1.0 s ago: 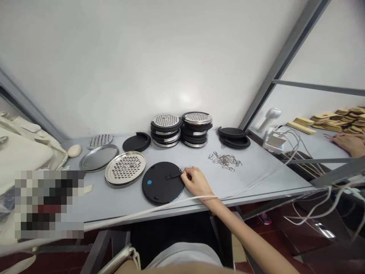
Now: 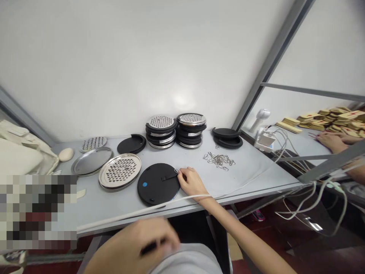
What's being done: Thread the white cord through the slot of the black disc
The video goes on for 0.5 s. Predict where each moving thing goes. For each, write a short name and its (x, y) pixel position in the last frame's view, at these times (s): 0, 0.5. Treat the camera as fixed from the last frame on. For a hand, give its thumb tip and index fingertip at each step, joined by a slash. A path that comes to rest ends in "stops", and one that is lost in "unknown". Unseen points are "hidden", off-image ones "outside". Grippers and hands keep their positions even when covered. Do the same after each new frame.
left hand: (170, 227)/(173, 226) (175, 176)/(179, 167)

